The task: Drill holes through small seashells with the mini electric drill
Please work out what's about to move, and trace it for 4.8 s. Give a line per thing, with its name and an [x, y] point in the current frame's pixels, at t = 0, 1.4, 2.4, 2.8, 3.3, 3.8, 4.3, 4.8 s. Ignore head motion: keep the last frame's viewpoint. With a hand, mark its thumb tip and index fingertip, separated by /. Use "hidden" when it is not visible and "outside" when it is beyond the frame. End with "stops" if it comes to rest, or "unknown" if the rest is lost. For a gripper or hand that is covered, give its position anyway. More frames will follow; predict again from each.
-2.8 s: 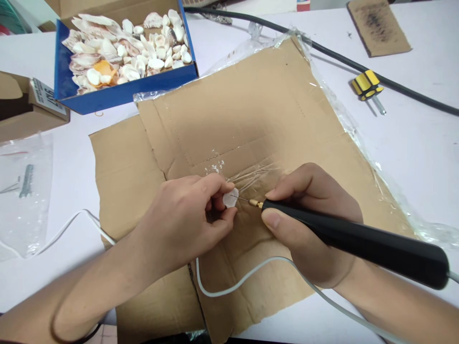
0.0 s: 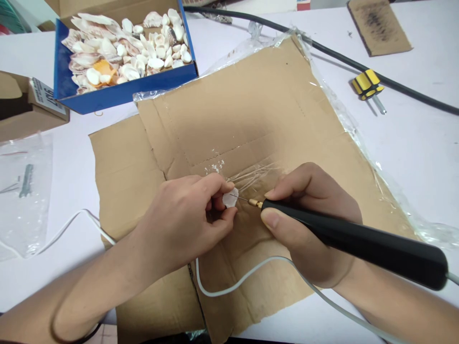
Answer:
right hand: [255, 204]/[279, 205] [253, 203]/[278, 203] [259, 206]/[277, 205] [262, 206]/[279, 204] [263, 207]/[278, 205] [264, 207]/[277, 204] [258, 206]/[279, 204] [256, 206]/[279, 204]

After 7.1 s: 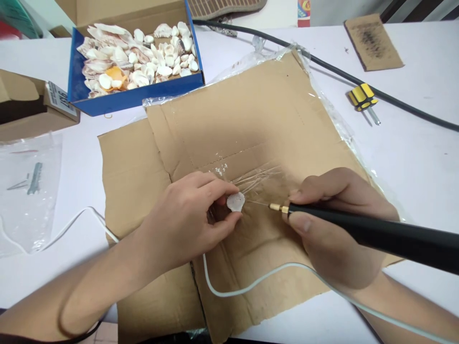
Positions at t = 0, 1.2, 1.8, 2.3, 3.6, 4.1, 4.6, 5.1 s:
black mini electric drill: [377, 232] [357, 232] [355, 232] [356, 243] [314, 208] [306, 196] [303, 195] [302, 191]
left hand: [231, 207]/[237, 198] [230, 211]/[228, 214] [231, 211]/[228, 215] [231, 211]/[230, 214] [241, 210]/[228, 218] [237, 210]/[229, 213] [232, 210]/[232, 209] [232, 211]/[230, 209]
right hand: [285, 209]/[300, 208] [261, 203]/[282, 211] [262, 203]/[283, 213] [265, 214]/[279, 216] [243, 215]/[246, 201] [241, 205]/[247, 201] [237, 206]/[247, 200] [235, 205]/[248, 200]

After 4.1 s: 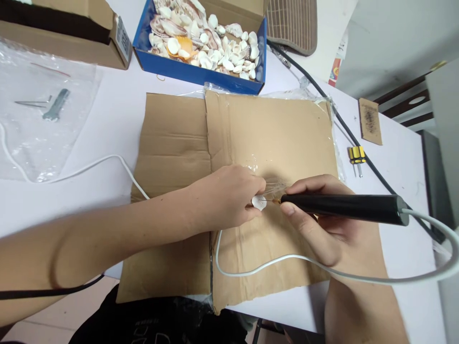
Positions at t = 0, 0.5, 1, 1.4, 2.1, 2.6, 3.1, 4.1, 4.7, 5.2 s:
black mini electric drill: [341, 205] [338, 204] [337, 202] [338, 202] [338, 214] [345, 220] [336, 221] [331, 210] stops
left hand: [254, 206]/[248, 206] [249, 204]/[248, 204] [249, 205]/[248, 203] [243, 199]/[252, 203] [248, 194]/[253, 199] [252, 203]/[257, 198] [249, 202]/[255, 197] [252, 203]/[252, 203] stops
right hand: [279, 201]/[285, 199] [275, 200]/[284, 198] [274, 199]/[284, 198] [272, 207]/[287, 199] [282, 217]/[290, 209] [283, 214]/[292, 211] [281, 217]/[287, 212] [277, 206]/[285, 208] [279, 205]/[289, 209] [280, 205]/[289, 209]

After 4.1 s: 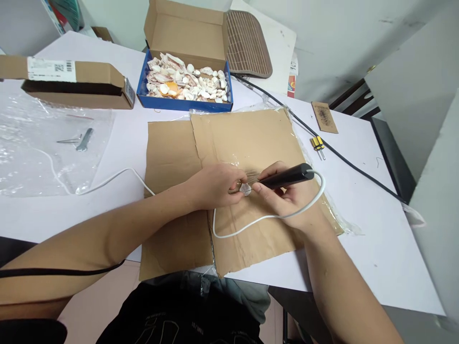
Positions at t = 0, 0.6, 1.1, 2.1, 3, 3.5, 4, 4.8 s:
black mini electric drill: [285, 178] [286, 175] [286, 176] [287, 178] [357, 185] [319, 201] [318, 201] [315, 199]
right hand: [252, 184]/[258, 185] [253, 183]/[260, 184] [253, 182]/[260, 184] [252, 183]/[261, 185] [298, 172]/[313, 172] [275, 190]/[282, 190] unknown

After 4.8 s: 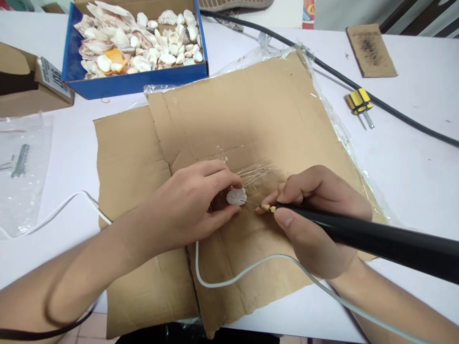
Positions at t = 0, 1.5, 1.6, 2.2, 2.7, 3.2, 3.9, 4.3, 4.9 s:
black mini electric drill: [373, 238] [349, 228] stops
right hand: [265, 202]/[290, 210] [257, 197]/[276, 211] stops

